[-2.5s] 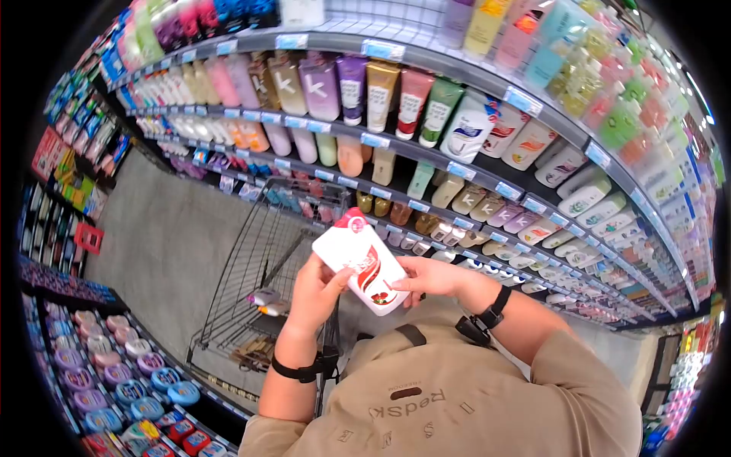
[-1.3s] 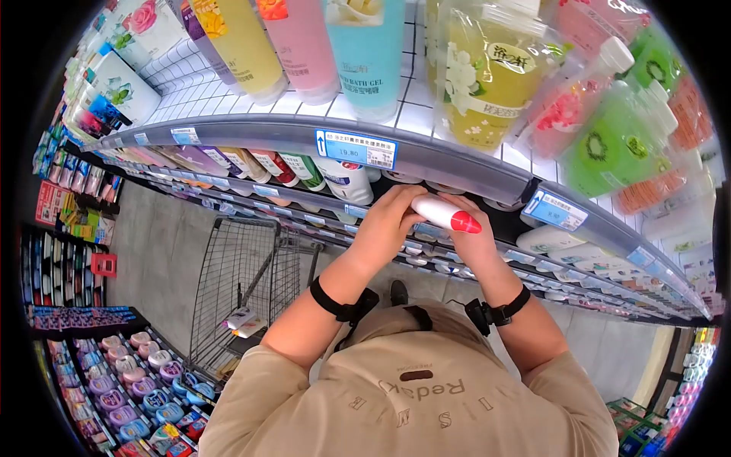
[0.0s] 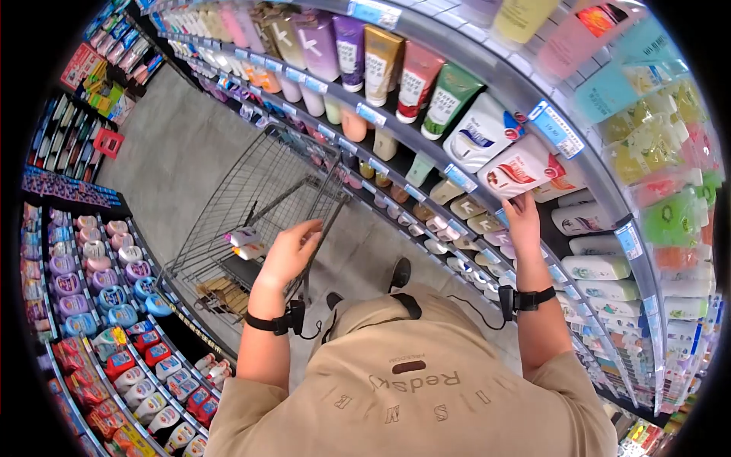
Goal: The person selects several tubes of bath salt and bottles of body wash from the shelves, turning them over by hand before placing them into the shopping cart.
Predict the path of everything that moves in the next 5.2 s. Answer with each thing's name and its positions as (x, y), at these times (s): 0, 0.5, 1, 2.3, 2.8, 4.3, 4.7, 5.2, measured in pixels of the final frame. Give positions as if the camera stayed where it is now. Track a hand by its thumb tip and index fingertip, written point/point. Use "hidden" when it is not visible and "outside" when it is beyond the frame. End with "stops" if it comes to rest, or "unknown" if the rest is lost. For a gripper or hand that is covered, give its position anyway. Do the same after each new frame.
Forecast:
white body wash bottle with orange cap: (249, 250) (249, 250) (249, 250) (256, 251) (252, 263) (420, 281) (553, 262) (572, 224)
left hand: (317, 234)/(320, 220) (236, 295)/(235, 282) (229, 304)/(229, 297) (254, 253)/(250, 260) (240, 265)/(236, 265) (391, 291)/(400, 257) (525, 260)/(542, 231) (548, 222)/(553, 201)
right hand: (499, 201)/(510, 183) (412, 220)/(421, 204) (310, 288)/(309, 278) (264, 257)/(265, 249) (271, 259)/(266, 254) (417, 300)/(416, 290) (529, 273)/(531, 266) (557, 235)/(562, 228)

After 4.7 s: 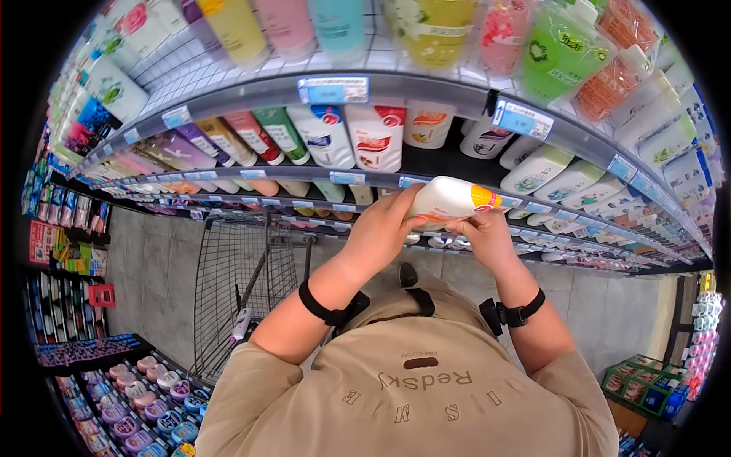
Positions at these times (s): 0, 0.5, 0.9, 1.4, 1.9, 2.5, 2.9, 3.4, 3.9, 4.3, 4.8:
white body wash bottle with orange cap: (452, 202) (464, 145) (447, 144) (432, 144) stops
white body wash bottle with purple cap: (242, 323) (242, 323) (242, 323) (242, 323) (242, 323) (242, 323) (242, 323) (242, 323) (242, 326) (249, 323) (256, 318)
left hand: (421, 219)/(418, 181) (440, 163)/(432, 141) (433, 162)/(422, 153) (401, 193)/(395, 172) (311, 245)/(307, 225) (231, 358)/(222, 344) (239, 385)/(233, 378) (226, 370)/(234, 376) (235, 333)/(232, 340) (237, 327)/(239, 334) (232, 324)/(232, 327)
right hand: (448, 225)/(450, 216) (464, 167)/(467, 157) (456, 165)/(457, 162) (447, 162)/(446, 158) (436, 171)/(442, 151) (321, 273)/(324, 271) (260, 322)/(270, 328) (229, 335)/(234, 331) (237, 323)/(240, 321) (246, 321)/(247, 317) (239, 299)/(247, 290)

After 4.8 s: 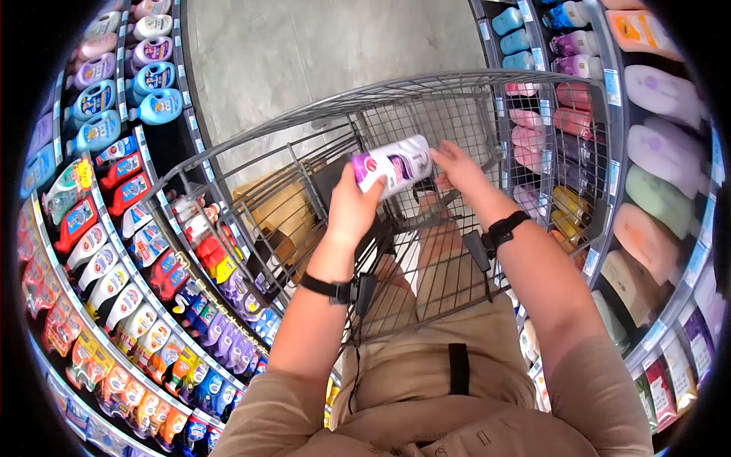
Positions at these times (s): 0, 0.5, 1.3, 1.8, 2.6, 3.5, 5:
white body wash bottle with purple cap: (392, 167) (377, 310) (460, 450) (527, 445) (554, 456) (569, 449) outside
left hand: (381, 177)/(368, 165) (334, 372)/(320, 338) outside outside outside (567, 453)/(576, 453) (542, 444)/(554, 441)
right hand: (432, 149)/(443, 140) (418, 327)/(413, 315) outside outside/(514, 454) (551, 456)/(562, 456) outside outside

